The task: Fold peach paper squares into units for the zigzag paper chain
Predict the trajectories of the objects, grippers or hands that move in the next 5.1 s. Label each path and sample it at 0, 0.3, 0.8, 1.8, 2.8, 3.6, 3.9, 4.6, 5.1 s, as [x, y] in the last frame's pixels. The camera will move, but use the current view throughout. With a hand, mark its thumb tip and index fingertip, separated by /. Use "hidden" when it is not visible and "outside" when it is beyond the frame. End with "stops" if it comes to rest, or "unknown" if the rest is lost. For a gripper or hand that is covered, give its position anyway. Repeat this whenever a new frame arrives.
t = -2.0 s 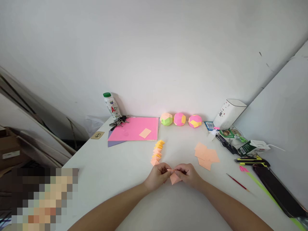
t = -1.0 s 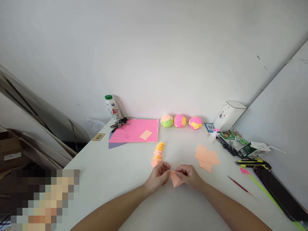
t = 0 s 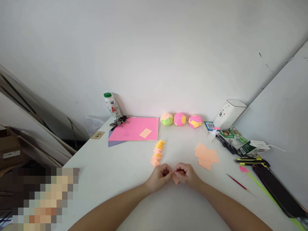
peach paper square: [176, 178] [175, 175] [173, 173] stops
left hand: [174, 173]/[171, 175] [172, 170]/[168, 172] [170, 166]/[166, 169] [169, 163]/[165, 165] [171, 171]/[174, 163] [172, 171]/[173, 165] [173, 170]/[175, 170] [173, 170]/[174, 173] [173, 171]/[175, 173]
right hand: [177, 174]/[176, 176] [179, 172]/[180, 173] [178, 168]/[178, 169] [177, 169]/[176, 169] [177, 169]/[175, 164] [176, 169]/[178, 173] stops

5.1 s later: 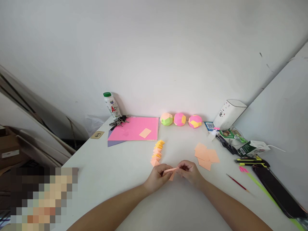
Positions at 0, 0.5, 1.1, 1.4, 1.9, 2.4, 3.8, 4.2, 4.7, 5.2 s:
left hand: [173, 171]/[174, 173] [172, 171]/[174, 173] [173, 172]/[174, 172] [173, 171]/[174, 173] [173, 170]/[172, 174] [172, 170]/[172, 175] [173, 173]/[169, 175] [170, 169]/[166, 172] [169, 168]/[165, 171] [166, 162]/[170, 164]
right hand: [177, 169]/[178, 171] [178, 167]/[177, 171] [177, 169]/[177, 173] [176, 170]/[174, 171] [176, 171]/[174, 173] [175, 170]/[175, 174] [178, 172]/[177, 175] [182, 163]/[182, 166] [178, 166]/[179, 171] [179, 164]/[178, 166]

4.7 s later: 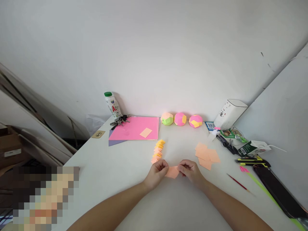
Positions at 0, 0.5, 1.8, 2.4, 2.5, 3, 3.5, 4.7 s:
left hand: [169, 167]/[166, 170] [166, 161]/[170, 164] [172, 170]/[174, 164] [172, 170]/[173, 164] [172, 171]/[173, 164] [173, 172]/[174, 168] [172, 171]/[173, 166] [173, 170]/[176, 171]
right hand: [179, 166]/[180, 170] [180, 164]/[178, 166] [178, 167]/[175, 164] [177, 167]/[175, 165] [177, 168]/[175, 166] [176, 170]/[174, 171] [176, 171]/[172, 170] [175, 170]/[174, 172]

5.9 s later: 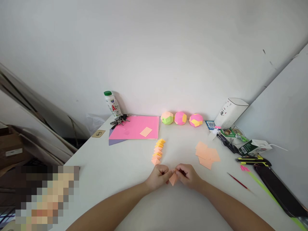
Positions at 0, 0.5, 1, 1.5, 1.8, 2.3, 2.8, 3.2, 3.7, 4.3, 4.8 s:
peach paper square: [173, 178] [174, 176] [173, 165] [173, 170] [173, 169] [174, 170] [174, 171] [174, 171] [174, 171] stops
left hand: [174, 169]/[163, 178] [175, 171]/[169, 176] [171, 164]/[169, 168] [173, 168]/[172, 166] [173, 169]/[172, 158] [174, 170]/[175, 165] [174, 171]/[176, 166] [175, 171]/[175, 166] [174, 171]/[174, 166] [175, 170]/[172, 167] [174, 169]/[176, 172]
right hand: [176, 171]/[179, 177] [176, 170]/[177, 176] [176, 170]/[177, 174] [177, 169]/[176, 169] [178, 167]/[176, 164] [177, 168]/[175, 166] [176, 169]/[175, 168] [176, 168]/[175, 168] [176, 168]/[175, 168] [175, 173]/[175, 171] [175, 171]/[176, 171]

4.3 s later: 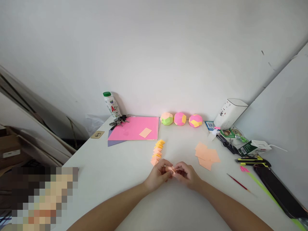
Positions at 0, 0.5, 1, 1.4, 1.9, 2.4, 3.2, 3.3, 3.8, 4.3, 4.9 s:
left hand: [174, 171]/[171, 168] [173, 170]/[175, 173] [173, 172]/[177, 173] [174, 172]/[176, 175] [174, 172]/[175, 178] [174, 173]/[174, 177] [172, 171]/[172, 170] [174, 172]/[173, 174] [172, 169]/[171, 178] [170, 166]/[169, 175] [171, 167]/[167, 175]
right hand: [175, 174]/[175, 172] [175, 172]/[176, 173] [175, 171]/[175, 173] [174, 172]/[176, 175] [175, 172]/[177, 176] [175, 174]/[177, 178] [178, 173]/[180, 178] [178, 174]/[179, 179] [179, 174]/[177, 177] [175, 178]/[174, 173] [176, 177]/[175, 173]

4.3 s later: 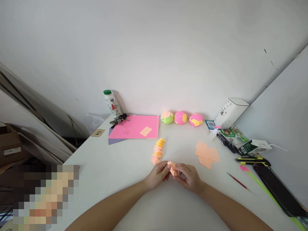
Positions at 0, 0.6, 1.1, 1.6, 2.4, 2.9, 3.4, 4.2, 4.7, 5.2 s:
left hand: [171, 164]/[169, 173] [172, 165]/[167, 173] [172, 165]/[172, 170] [173, 167]/[172, 176] [173, 166]/[175, 174] [175, 170]/[181, 174] [175, 167]/[179, 175] [176, 172]/[176, 176] [177, 170]/[174, 175] [175, 170]/[178, 175]
right hand: [175, 176]/[174, 172] [177, 175]/[175, 172] [177, 172]/[173, 173] [177, 174]/[171, 174] [177, 173]/[172, 174] [175, 168]/[177, 171] stops

